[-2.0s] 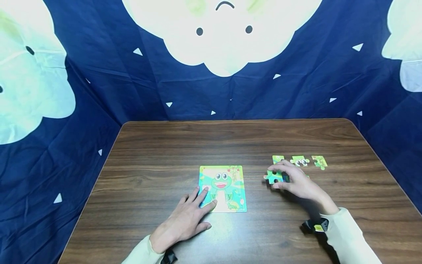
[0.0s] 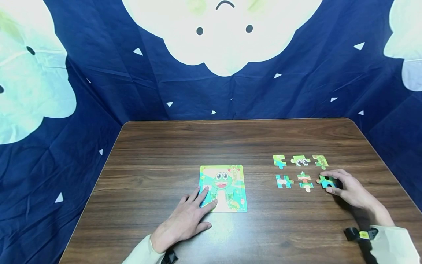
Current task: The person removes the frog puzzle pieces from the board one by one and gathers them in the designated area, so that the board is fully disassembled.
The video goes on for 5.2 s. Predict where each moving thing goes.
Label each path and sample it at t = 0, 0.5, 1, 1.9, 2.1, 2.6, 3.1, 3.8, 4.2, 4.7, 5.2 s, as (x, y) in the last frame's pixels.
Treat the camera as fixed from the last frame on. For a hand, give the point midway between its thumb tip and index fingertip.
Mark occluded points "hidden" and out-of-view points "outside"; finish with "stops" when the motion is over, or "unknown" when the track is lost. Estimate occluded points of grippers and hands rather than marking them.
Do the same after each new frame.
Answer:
left hand: (209, 215) (209, 215) (209, 215) (209, 215) (209, 215) (208, 216) (202, 225) (196, 201) (196, 196) stops
right hand: (320, 182) (318, 183) (319, 183) (320, 180) (319, 176) (284, 168) (237, 179) (205, 197) (203, 199) stops

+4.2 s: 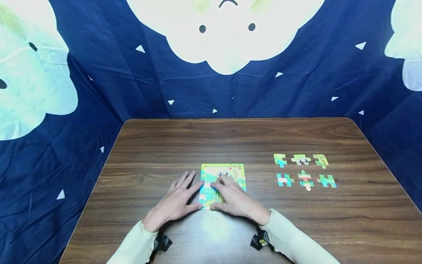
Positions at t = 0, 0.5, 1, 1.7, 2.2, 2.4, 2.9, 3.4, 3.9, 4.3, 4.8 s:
blue corner puzzle piece with pink patch: (208, 201) (209, 200) (208, 200) (208, 200) (208, 199) (208, 198) (209, 197) (227, 193) (242, 192) (255, 193) (274, 197)
right hand: (204, 197) (201, 198) (202, 197) (202, 198) (202, 199) (202, 199) (205, 198) (219, 193) (234, 191) (248, 192) (266, 197)

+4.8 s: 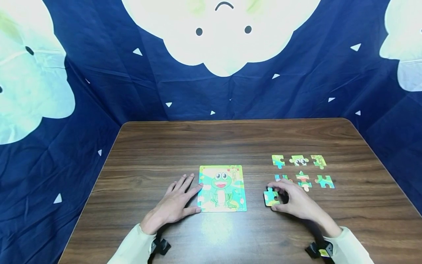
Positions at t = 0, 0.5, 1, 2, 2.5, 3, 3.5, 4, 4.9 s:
blue corner puzzle piece with pink patch: (272, 198) (282, 202) (287, 204) stops
right hand: (265, 199) (275, 202) (280, 204) (281, 204) (281, 200) (275, 189) (242, 188) (215, 195) (210, 204)

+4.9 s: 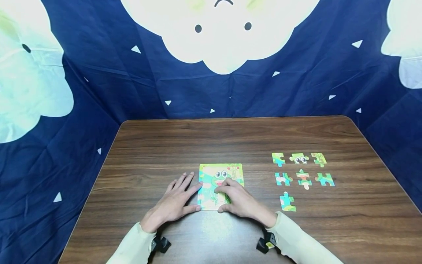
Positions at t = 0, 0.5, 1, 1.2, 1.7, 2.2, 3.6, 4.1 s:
green frog belly puzzle piece: (222, 200) (221, 200) (221, 199) (221, 199) (222, 198) (222, 198) (254, 192) (276, 191)
right hand: (210, 202) (211, 203) (212, 203) (212, 203) (213, 204) (214, 202) (244, 195) (266, 194)

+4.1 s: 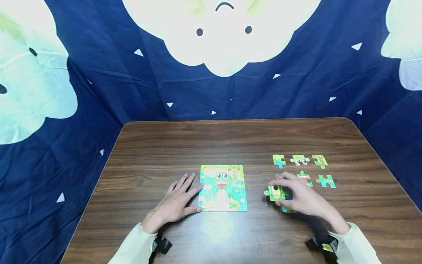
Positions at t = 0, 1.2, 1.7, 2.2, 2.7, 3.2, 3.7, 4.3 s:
green frog belly puzzle piece: (276, 192) (316, 200) (314, 205) stops
right hand: (267, 195) (308, 203) (306, 208) (303, 208) (303, 208) (305, 204) (286, 185) (242, 185)

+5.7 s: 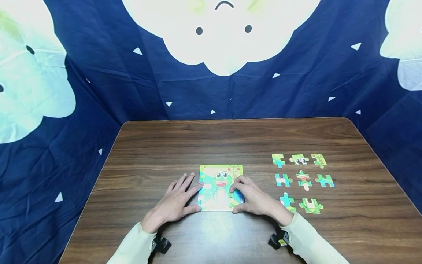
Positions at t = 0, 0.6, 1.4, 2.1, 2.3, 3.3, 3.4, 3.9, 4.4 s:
blue corner puzzle piece with frog foot: (237, 201) (236, 200) (239, 199) (253, 194) (261, 193) (313, 193) (317, 193) (335, 200) (337, 205)
right hand: (225, 204) (226, 205) (228, 203) (243, 196) (251, 195) (304, 196) (307, 197) (326, 204) (328, 210)

